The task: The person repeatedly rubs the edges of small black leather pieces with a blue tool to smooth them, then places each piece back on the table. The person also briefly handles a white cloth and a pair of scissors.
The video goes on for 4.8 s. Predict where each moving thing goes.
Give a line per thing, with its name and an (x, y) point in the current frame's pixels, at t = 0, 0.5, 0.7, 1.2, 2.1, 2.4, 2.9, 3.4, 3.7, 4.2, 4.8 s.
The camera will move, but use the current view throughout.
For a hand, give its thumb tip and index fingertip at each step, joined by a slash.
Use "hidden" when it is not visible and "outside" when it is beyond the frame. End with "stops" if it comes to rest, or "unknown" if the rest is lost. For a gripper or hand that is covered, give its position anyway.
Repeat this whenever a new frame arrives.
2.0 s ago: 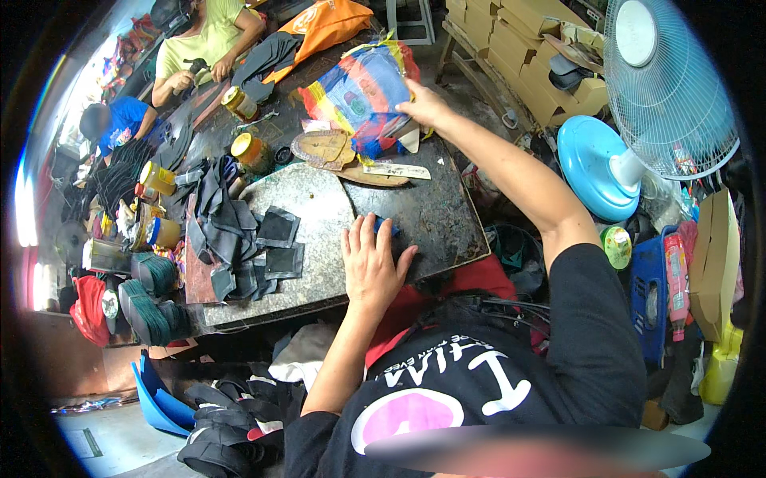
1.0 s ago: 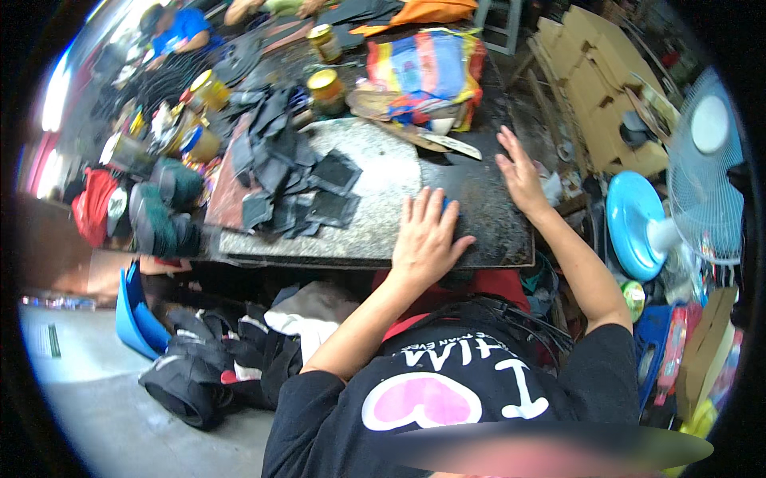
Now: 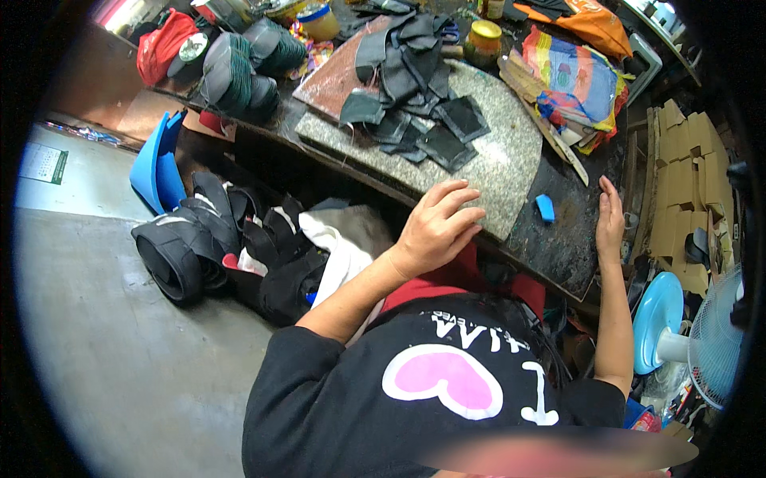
white cloth: (341, 249) (341, 249) (341, 249) (341, 249) (341, 249) (341, 249) (341, 249) (341, 249) (341, 249) (349, 270) (318, 279)
left hand: (475, 227)/(480, 213) (425, 185)/(430, 168) (424, 86)/(431, 56) (389, 52)/(401, 42) (433, 47)/(416, 36) (510, 55)/(507, 26) (569, 123)/(546, 95) (496, 201)/(493, 187) (335, 236)/(329, 228) (358, 273)/(356, 255) (278, 279)/(271, 274)

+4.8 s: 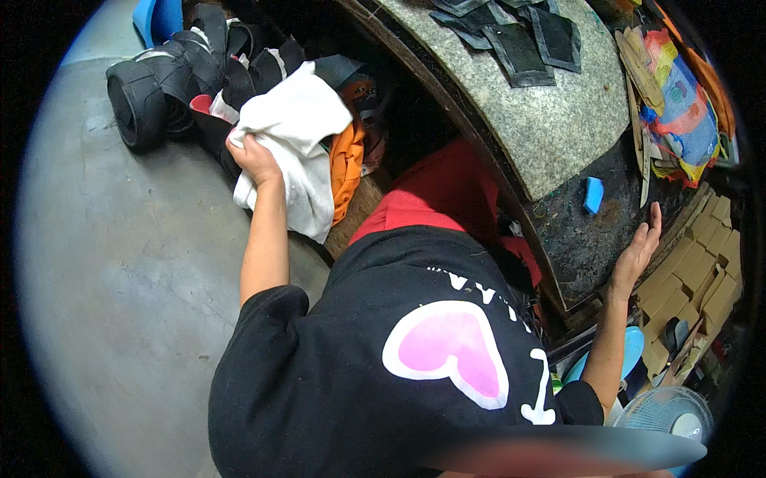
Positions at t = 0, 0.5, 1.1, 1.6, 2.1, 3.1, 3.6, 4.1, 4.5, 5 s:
white cloth: (293, 143) (288, 166) (255, 229) (270, 226) (289, 211) (340, 210) (235, 218) (223, 231) (210, 235) (227, 193)
tied bundle of black leather: hidden hidden hidden hidden hidden hidden hidden hidden (299, 223) (356, 170)
left hand: (249, 132)/(244, 125) (273, 118)/(268, 108) (295, 152)/(255, 161) (307, 136)/(272, 146) (306, 185)/(304, 190) (394, 213)/(394, 208) (287, 177)/(284, 180) (261, 158)/(244, 157) (202, 191)/(196, 186) (316, 185)/(296, 178)
right hand: (647, 223)/(656, 204) (648, 217)/(657, 198) (659, 198)/(668, 183) (667, 192)/(677, 178) (668, 193)/(677, 179) (669, 200)/(677, 182) (668, 206)/(676, 191) (421, 179)/(336, 116) (252, 147)/(198, 118) (297, 148)/(264, 158)

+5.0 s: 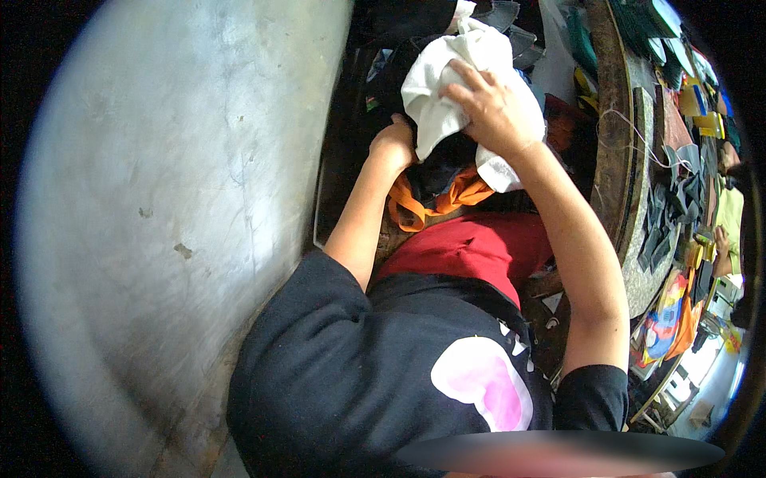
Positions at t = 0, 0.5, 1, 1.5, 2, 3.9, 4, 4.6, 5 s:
white cloth: (467, 93) (477, 77) (496, 177) (520, 147) (505, 187) (465, 125) (463, 122) (467, 109) (533, 174)
tied bundle of black leather: (437, 165) (425, 124) (316, 96) outside (538, 97) hidden (614, 314) (613, 243) (621, 256)
left hand: (409, 146)/(394, 121) (389, 83)/(394, 78) (483, 39)/(483, 9) (716, 149)/(715, 114) unknown
right hand: (471, 116)/(445, 89) (498, 84)/(471, 60) (475, 114)/(460, 89) (495, 69)/(498, 34) (448, 141)/(443, 99) unknown

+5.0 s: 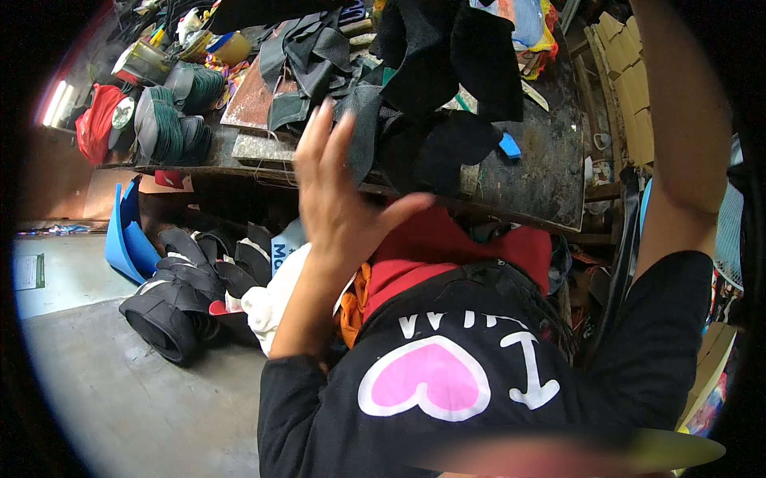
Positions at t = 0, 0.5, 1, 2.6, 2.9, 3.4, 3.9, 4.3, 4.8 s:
small blue tool: (509, 146) (509, 146) (509, 146) (508, 144) (568, 102) outside (268, 29) (255, 45) (255, 45)
tied bundle of black leather: (437, 84) (415, 76) (437, 42) (483, 55) (497, 99) (486, 99) (442, 86) (445, 85) (501, 99)
left hand: (407, 190)/(354, 125) outside outside outside (474, 74)/(480, 40) (478, 110)/(484, 82) (503, 114)/(500, 88) (506, 115)/(506, 94) (505, 142)/(524, 125)

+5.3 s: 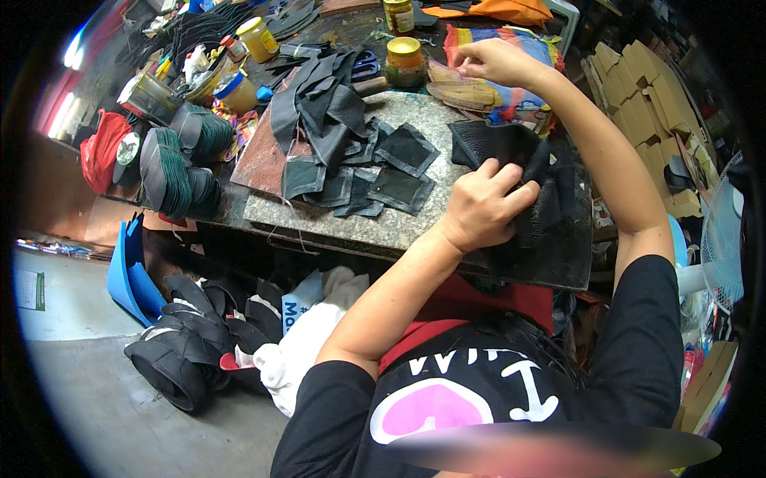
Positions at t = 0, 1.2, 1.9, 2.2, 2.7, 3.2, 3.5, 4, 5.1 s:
tied bundle of black leather: (521, 173) (488, 158) (513, 173) (539, 183) (541, 196) (536, 196) (531, 196) (518, 200) (536, 194)
blue-handled scissors: (365, 66) (353, 55) (586, 101) (611, 211) (584, 209) (587, 239) (561, 272) (539, 246) (547, 241)
left hand: (512, 209)/(533, 190) (509, 193)/(520, 158) (507, 186)/(517, 154) (525, 171)/(537, 143) (531, 169)/(524, 108) (488, 167)/(486, 156) (494, 216)/(469, 189) (456, 215)/(460, 185) (465, 255)/(489, 243)
right hand: (463, 71)/(459, 63) (370, 59)/(355, 45) (590, 129)/(576, 100) (610, 230)/(606, 204) (580, 224)/(575, 210) (591, 264)/(574, 253) (582, 310)/(554, 296) (561, 248)/(548, 277) (567, 261)/(553, 280)

